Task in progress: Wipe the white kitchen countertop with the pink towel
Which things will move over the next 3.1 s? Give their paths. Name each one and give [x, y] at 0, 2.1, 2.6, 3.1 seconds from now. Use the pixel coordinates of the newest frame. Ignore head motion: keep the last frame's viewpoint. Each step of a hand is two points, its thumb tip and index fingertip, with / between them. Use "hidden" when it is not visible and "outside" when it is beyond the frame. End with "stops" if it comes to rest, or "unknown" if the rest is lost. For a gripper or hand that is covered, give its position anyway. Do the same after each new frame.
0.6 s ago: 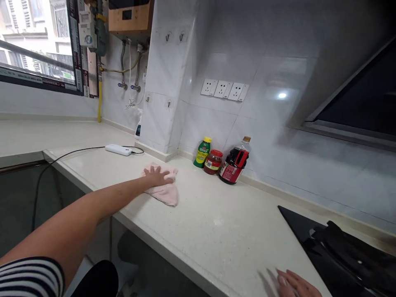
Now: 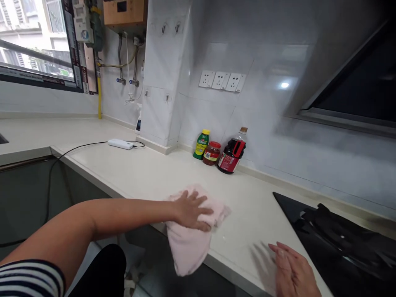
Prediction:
pink towel: [192, 231] [227, 187] [298, 251] [257, 275]
left hand: [210, 231]/[212, 213] [244, 191]/[239, 185] [309, 260]/[314, 262] outside/[268, 291]

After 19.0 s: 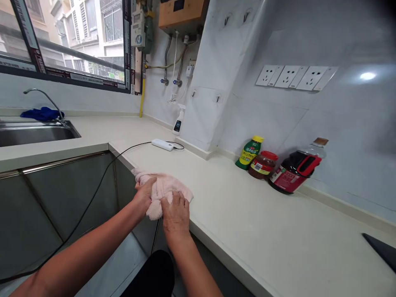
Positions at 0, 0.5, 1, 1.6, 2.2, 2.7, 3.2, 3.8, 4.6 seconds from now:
pink towel: [163, 191] [199, 223] [231, 251] [192, 211] outside outside [224, 246] outside outside
right hand: [161, 207]/[165, 196] [204, 261]/[201, 240] unknown

